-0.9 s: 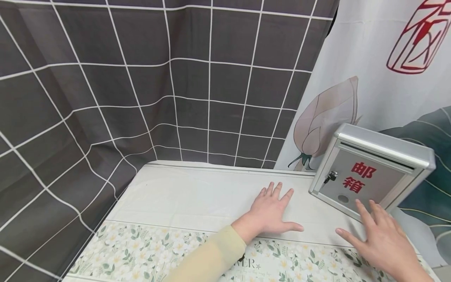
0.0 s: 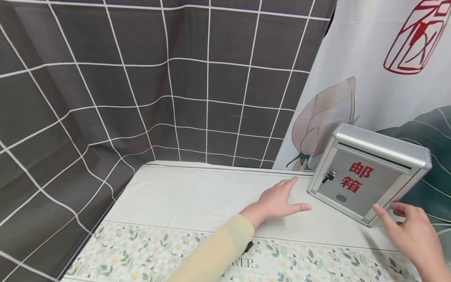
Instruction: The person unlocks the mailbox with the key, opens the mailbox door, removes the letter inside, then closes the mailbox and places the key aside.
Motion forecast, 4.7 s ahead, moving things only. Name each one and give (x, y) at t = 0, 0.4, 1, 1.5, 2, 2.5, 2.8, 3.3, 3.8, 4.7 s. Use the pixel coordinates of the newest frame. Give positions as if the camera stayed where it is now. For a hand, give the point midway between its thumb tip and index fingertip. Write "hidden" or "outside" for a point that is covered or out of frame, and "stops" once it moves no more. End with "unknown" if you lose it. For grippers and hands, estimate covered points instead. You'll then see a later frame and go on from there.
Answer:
silver metal mailbox: (366, 172) (366, 172) (366, 173) (367, 173) (367, 176) (358, 183) (348, 181) (321, 176) (300, 173) (263, 173)
left hand: (308, 190) (306, 180) (310, 177) (310, 175) (314, 175) (315, 179) (306, 178) (285, 176) (264, 174) (230, 177)
right hand: (394, 210) (401, 195) (392, 186) (389, 187) (391, 190) (381, 196) (373, 195) (346, 189) (325, 186) (286, 185)

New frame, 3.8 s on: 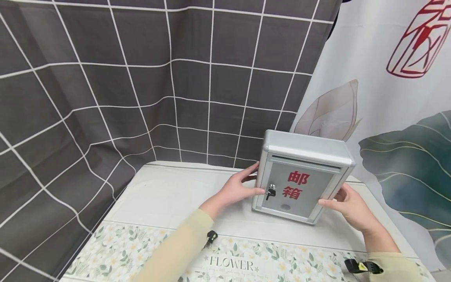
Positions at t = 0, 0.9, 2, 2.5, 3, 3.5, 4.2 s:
silver metal mailbox: (301, 175) (265, 175) (255, 175) stops
left hand: (265, 176) (231, 178) (225, 179) stops
right hand: (326, 189) (287, 188) (279, 188) (282, 185) (290, 188) (277, 198) (252, 206)

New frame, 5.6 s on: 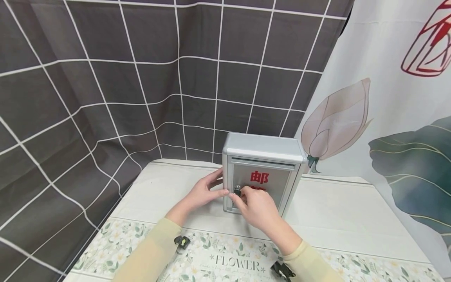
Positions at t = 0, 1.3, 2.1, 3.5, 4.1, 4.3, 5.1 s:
black-headed keys: (237, 193) (237, 193) (236, 193) (233, 197) (232, 202) (233, 205) (238, 216)
right hand: (238, 197) (239, 199) (238, 200) (232, 197) (232, 203) (233, 206) (237, 218)

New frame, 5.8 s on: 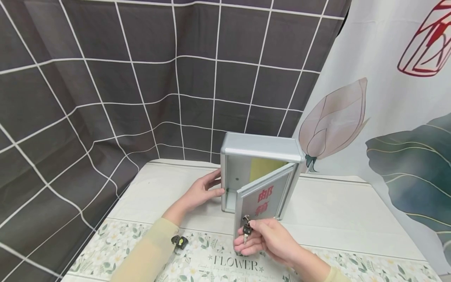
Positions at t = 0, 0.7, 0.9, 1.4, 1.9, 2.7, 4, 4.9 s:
black-headed keys: (247, 230) (262, 243) (268, 246) (285, 252) (294, 255) stops
left hand: (227, 180) (227, 179) (226, 180) (227, 180) (226, 180) (225, 177) (237, 185) (257, 179)
right hand: (245, 232) (261, 244) (267, 247) (284, 255) (294, 257) (299, 257) stops

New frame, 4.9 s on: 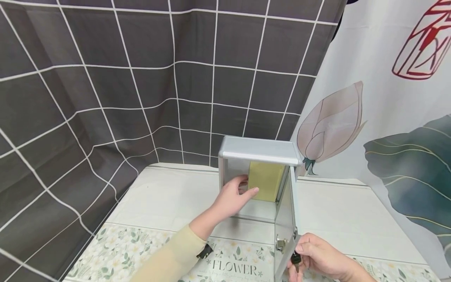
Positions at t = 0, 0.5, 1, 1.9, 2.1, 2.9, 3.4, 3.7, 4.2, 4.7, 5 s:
yellow envelope: (265, 182) (265, 182) (266, 182) (268, 183) (268, 183) (263, 189) (256, 193) (246, 195) (227, 196) (205, 195) (197, 194)
left hand: (255, 182) (257, 182) (260, 182) (263, 185) (264, 184) (261, 191) (253, 196) (243, 197) (224, 198) (203, 196) (193, 196)

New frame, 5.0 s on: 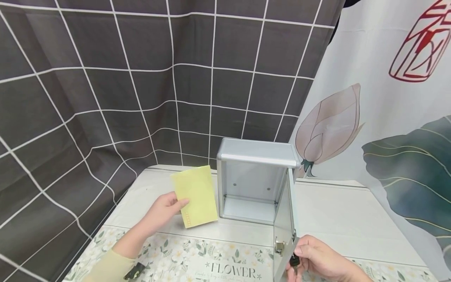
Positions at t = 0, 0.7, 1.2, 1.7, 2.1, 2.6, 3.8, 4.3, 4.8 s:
yellow envelope: (195, 197) (177, 187) (174, 186) (173, 190) (172, 192) stops
left hand: (192, 198) (174, 191) (170, 188) (168, 191) (167, 192) (163, 194) (168, 189) (186, 185) (203, 187)

